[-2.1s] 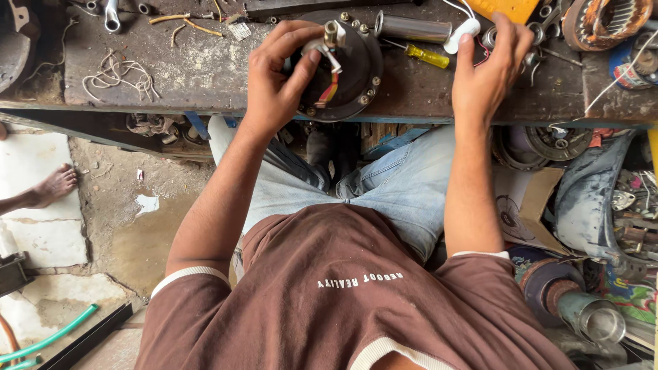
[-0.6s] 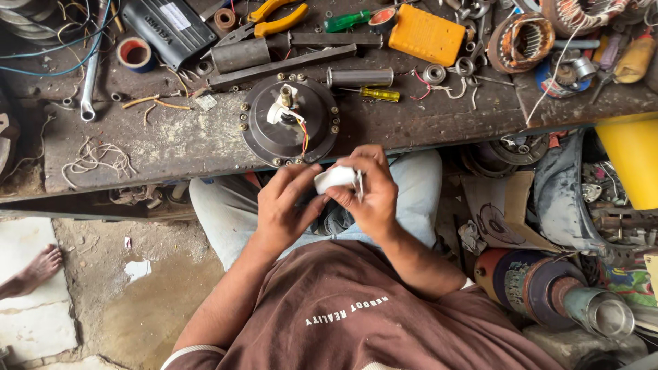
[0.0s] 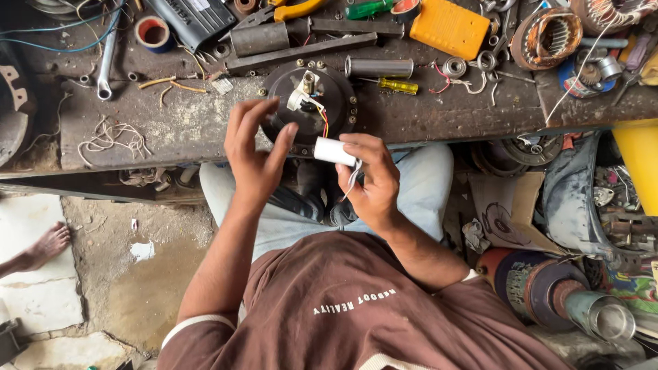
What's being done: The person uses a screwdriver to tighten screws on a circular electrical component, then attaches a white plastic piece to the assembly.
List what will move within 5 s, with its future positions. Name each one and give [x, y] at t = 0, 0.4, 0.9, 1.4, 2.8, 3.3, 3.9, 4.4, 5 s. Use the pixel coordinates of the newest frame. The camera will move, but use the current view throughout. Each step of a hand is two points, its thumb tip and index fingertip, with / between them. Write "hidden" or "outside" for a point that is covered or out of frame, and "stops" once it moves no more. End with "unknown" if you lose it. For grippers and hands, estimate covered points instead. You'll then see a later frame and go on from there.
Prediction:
white cylindrical capacitor with leads: [335, 152] [311, 131] [305, 120] [307, 115] [296, 102] [297, 103] [302, 102] [309, 100] [306, 91]
left hand: [292, 128]/[277, 107] [292, 117]/[286, 103] [292, 120]/[284, 104] [295, 114]/[287, 105] [288, 126]/[283, 96] [289, 110]/[281, 89] [292, 106]/[286, 95] [302, 96]/[282, 92] [313, 109]/[293, 57]
right hand: [338, 166]/[347, 150] [312, 150]/[328, 134] [304, 141]/[315, 123] [306, 133]/[315, 109] [297, 123]/[304, 95] [300, 121]/[307, 95] [305, 123]/[313, 93] [306, 119]/[316, 90] [304, 111]/[327, 76]

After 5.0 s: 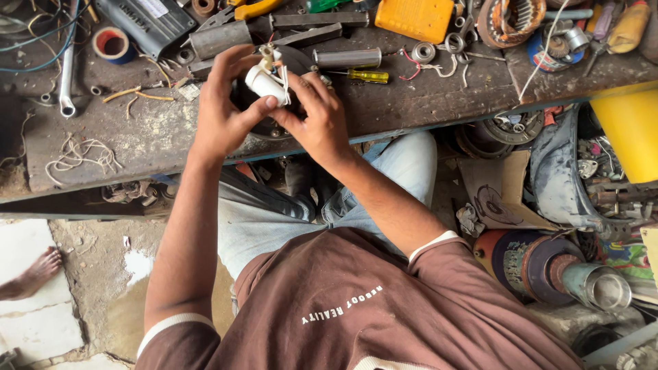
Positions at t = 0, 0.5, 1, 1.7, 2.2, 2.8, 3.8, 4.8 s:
white cylindrical capacitor with leads: [266, 85] [262, 86] [264, 86] [262, 74] [255, 98] [247, 95] [239, 95] [243, 76]
round dark fan motor with shaft and wires: [276, 90] [270, 99] [270, 96] [274, 97] [272, 124] [258, 125] [249, 120] [256, 125]
left hand: [275, 103]/[249, 53] [283, 116]/[252, 58] [282, 115]/[248, 51] [249, 71]/[253, 54] [237, 81]/[257, 84] [247, 128]/[219, 107] [274, 149]/[266, 142] [258, 100]/[249, 98]
right hand: [267, 106]/[284, 68] [260, 104]/[285, 83] [266, 102]/[286, 82] [275, 68]/[281, 52] [272, 99]/[285, 82] [264, 104]/[280, 81] [299, 130]/[297, 124] [294, 117]/[294, 102]

